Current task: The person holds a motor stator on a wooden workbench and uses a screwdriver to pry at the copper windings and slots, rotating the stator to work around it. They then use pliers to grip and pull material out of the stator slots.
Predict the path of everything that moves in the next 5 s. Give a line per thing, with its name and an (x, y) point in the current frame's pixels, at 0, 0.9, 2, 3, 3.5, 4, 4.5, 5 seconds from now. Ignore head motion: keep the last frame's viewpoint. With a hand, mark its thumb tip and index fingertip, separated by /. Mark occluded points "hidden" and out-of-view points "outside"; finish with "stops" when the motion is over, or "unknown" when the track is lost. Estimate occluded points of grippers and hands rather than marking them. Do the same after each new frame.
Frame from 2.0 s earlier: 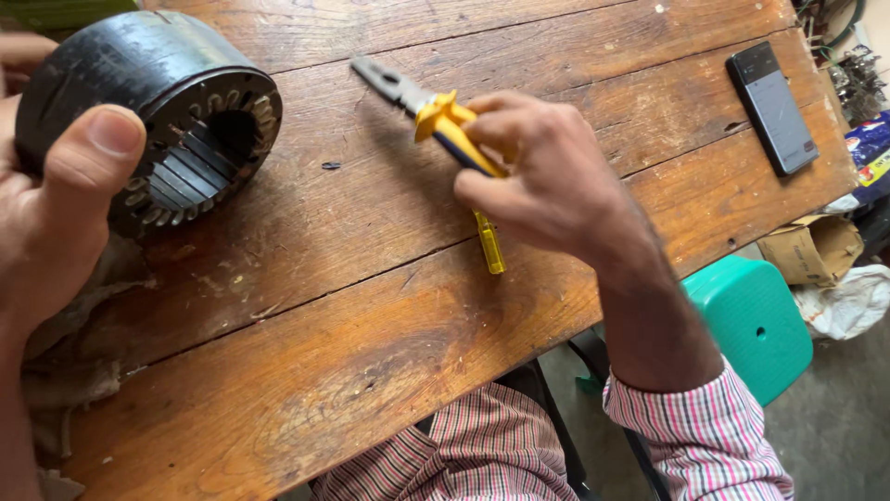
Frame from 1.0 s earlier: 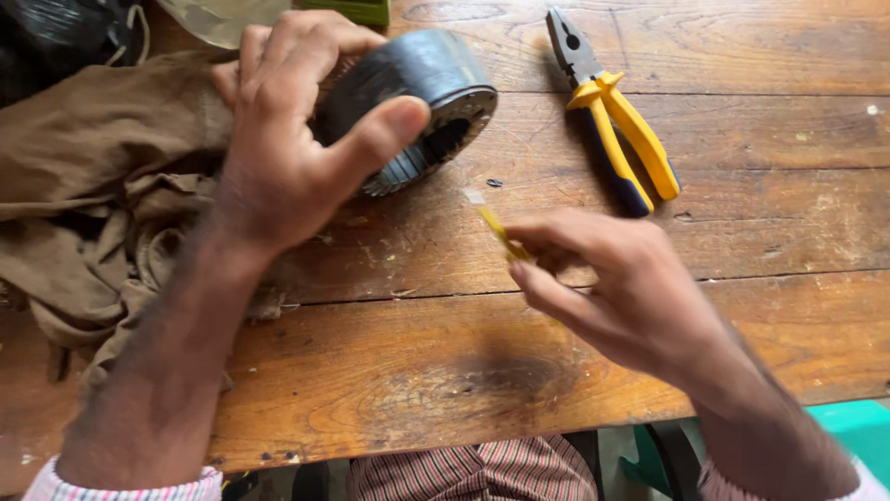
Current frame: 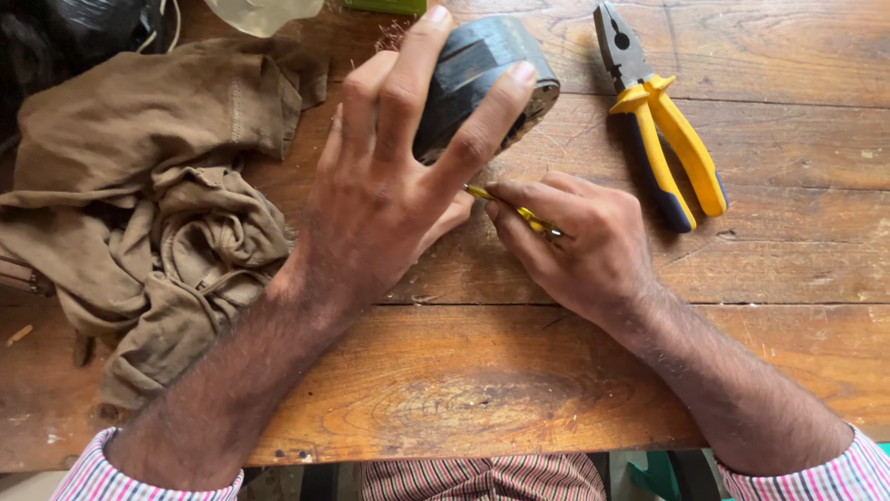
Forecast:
dark cylindrical motor stator: (484, 88) (475, 97) (470, 90) (467, 91) (487, 87) (481, 89) (461, 97) (455, 76)
small yellow screwdriver: (523, 213) (522, 218) (524, 214) (520, 217) (480, 187) (476, 186) (545, 222) (484, 248)
left hand: (462, 178)/(502, 106) (464, 201)/(505, 87) (463, 191)/(486, 86) (452, 175)/(481, 88) (473, 161)/(506, 75) (470, 144)/(497, 80) (435, 143)/(460, 79) (429, 139)/(453, 72)
right hand: (495, 213)/(494, 190) (500, 219)/(496, 192) (507, 219)/(499, 183) (503, 186)/(480, 208) (494, 195)/(465, 206) (492, 199)/(466, 203) (526, 237)/(517, 214) (481, 181)/(466, 152)

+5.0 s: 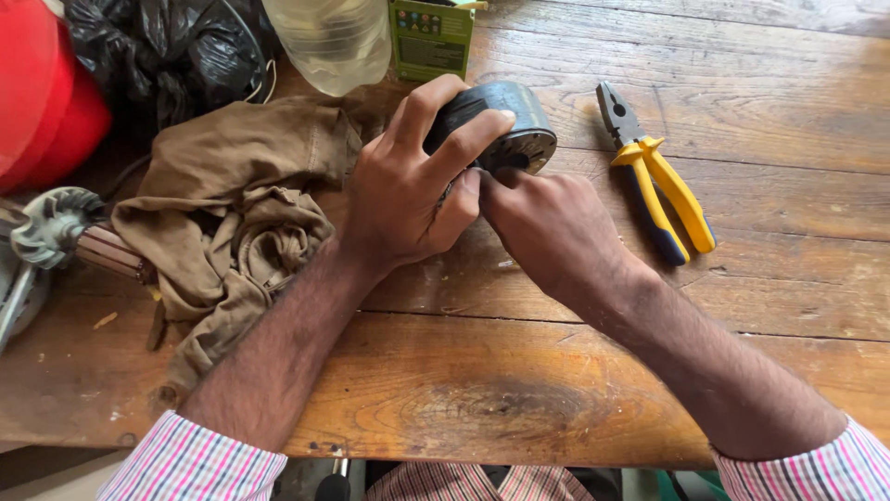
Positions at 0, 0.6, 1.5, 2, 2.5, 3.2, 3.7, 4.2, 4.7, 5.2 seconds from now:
small yellow screwdriver: (506, 263) (506, 263) (506, 263) (506, 263) (506, 263) (520, 236) (491, 213) (503, 221) (501, 205) hidden
left hand: (469, 173)/(492, 124) (461, 172)/(493, 129) (461, 168)/(487, 128) (459, 167)/(487, 129) (459, 165)/(485, 128) (471, 162)/(496, 123) (494, 153)/(488, 108) (480, 154)/(481, 111) stops
right hand: (505, 212)/(493, 188) (503, 198)/(502, 189) (486, 222)/(490, 204) (472, 208)/(475, 200) (482, 203)/(478, 194) (507, 239)/(512, 223) (499, 238)/(501, 234) (520, 225)/(510, 243) (486, 202)/(496, 182) (464, 201)/(493, 174)

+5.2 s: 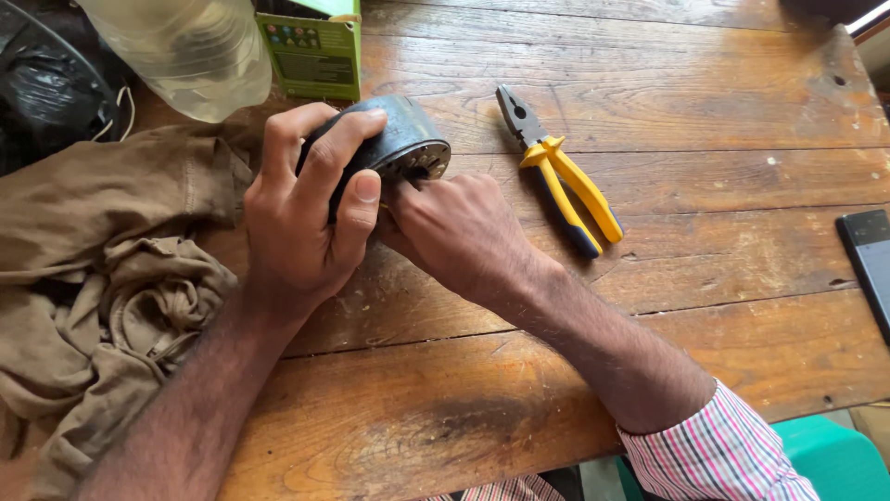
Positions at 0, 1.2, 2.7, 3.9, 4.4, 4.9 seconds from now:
dark cylindrical motor stator: (384, 146) (374, 154) (371, 164) (369, 165) (368, 163) (375, 155)
yellow-handled pliers: (545, 156) (545, 156) (545, 156) (551, 154) (473, 228) (446, 222)
small yellow screwdriver: hidden (389, 215) (430, 271) (421, 328) stops
left hand: (370, 168)/(368, 123) (365, 174)/(355, 122) (342, 194)/(334, 175) (347, 199)/(341, 161) (351, 199)/(343, 171) (358, 194)/(351, 176)
right hand: (372, 223)/(400, 190) (373, 210)/(392, 196) (412, 273)/(409, 245) (582, 194)/(587, 191) (510, 277)/(507, 244) (476, 265)/(498, 285)

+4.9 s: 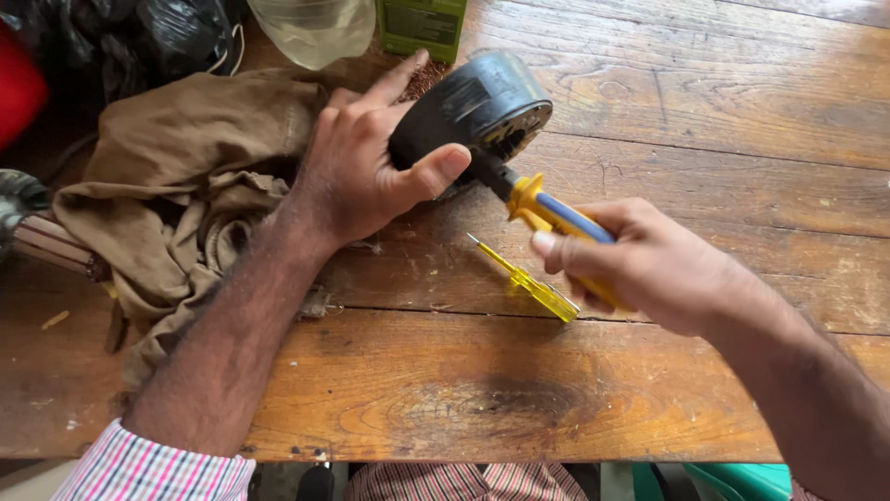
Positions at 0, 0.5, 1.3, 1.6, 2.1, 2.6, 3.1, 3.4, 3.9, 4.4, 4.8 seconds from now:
yellow-handled pliers: (527, 199) (538, 196) (518, 203) (533, 199) (513, 198) (505, 197) (543, 206) (622, 224) (628, 215) stops
left hand: (455, 157)/(440, 139) (450, 162)/(445, 114) (452, 163)/(445, 107) (452, 162)/(445, 93) (456, 161)/(445, 97) (452, 158)/(446, 113) (445, 157)/(441, 76) (442, 168)/(441, 108) (450, 156)/(431, 49) (445, 158)/(432, 55) (445, 155)/(442, 60)
right hand: (554, 247)/(570, 271) (546, 264)/(538, 246) (542, 229)/(524, 257) (535, 264)/(532, 242) (532, 256)/(556, 240) (532, 217)/(511, 247) (543, 272)/(556, 268) (624, 292)/(616, 264) (533, 225)/(514, 181) (495, 182)/(482, 160) (483, 168)/(478, 146)

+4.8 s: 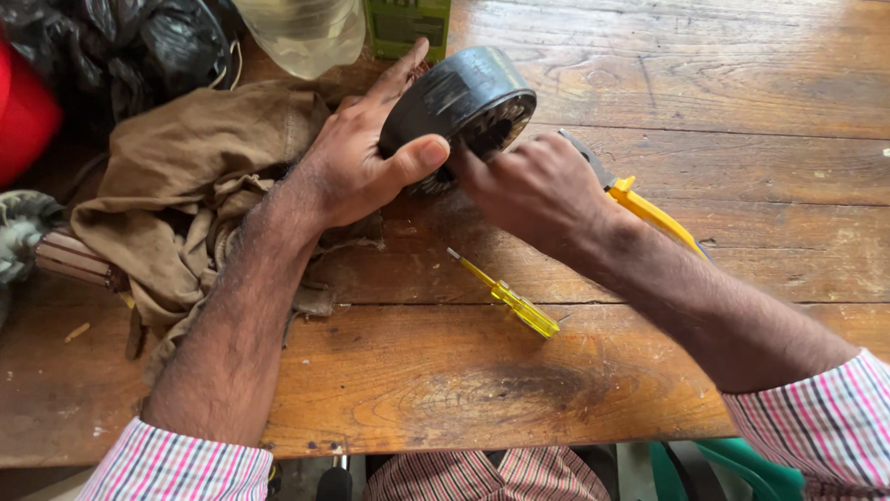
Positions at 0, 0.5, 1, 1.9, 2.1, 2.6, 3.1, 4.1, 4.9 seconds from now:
dark cylindrical motor stator: (459, 114) (458, 117) (473, 118) (473, 115) (476, 114) (475, 114) (475, 112) stops
small yellow screwdriver: (502, 292) (502, 292) (496, 226) (482, 197) (481, 191) (481, 197) (488, 195) (491, 182) (484, 190)
left hand: (439, 149)/(430, 60) (435, 149)/(439, 78) (473, 162)/(477, 78) (455, 200)/(487, 99) (449, 193)/(484, 98) (452, 198)/(479, 101) (458, 190)/(477, 95) (456, 171)/(488, 98) (461, 200)/(485, 98)
right hand: (477, 161)/(471, 140) (480, 226)/(498, 220) (511, 220)/(494, 212) (491, 214)/(494, 190) (491, 208)/(495, 191) (490, 215)/(492, 196) (494, 207)/(492, 185) (504, 179)/(492, 176) (493, 205)/(492, 183)

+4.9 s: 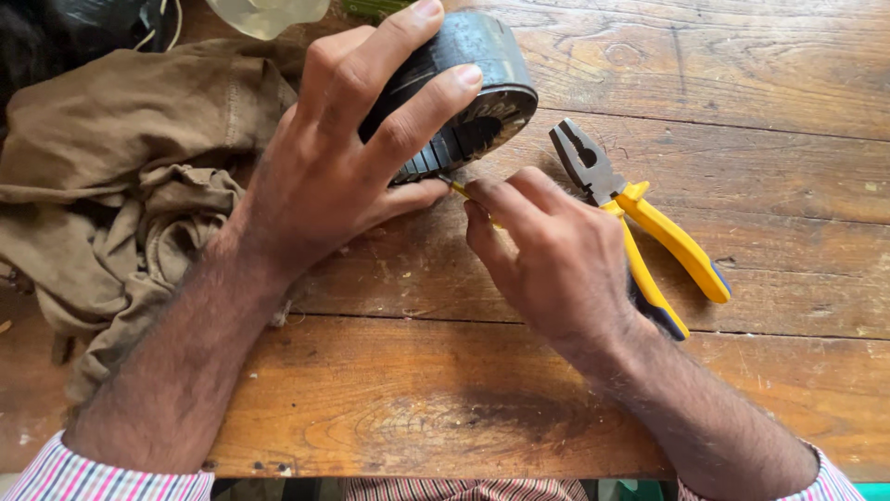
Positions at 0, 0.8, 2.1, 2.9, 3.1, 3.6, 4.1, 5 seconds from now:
left hand: (437, 203)/(457, 92) (446, 198)/(464, 89) (457, 195)/(462, 85) (438, 175)/(465, 91) (438, 175)/(465, 89) (432, 173)/(467, 89) (425, 173)/(463, 87) (450, 158)/(448, 85)
right hand: (472, 214)/(473, 188) (473, 213)/(472, 190) (468, 198)/(461, 182) (493, 192)/(469, 187) (483, 201)/(468, 197) (477, 206)/(465, 204) (467, 192)/(448, 190) (470, 204)/(448, 195)

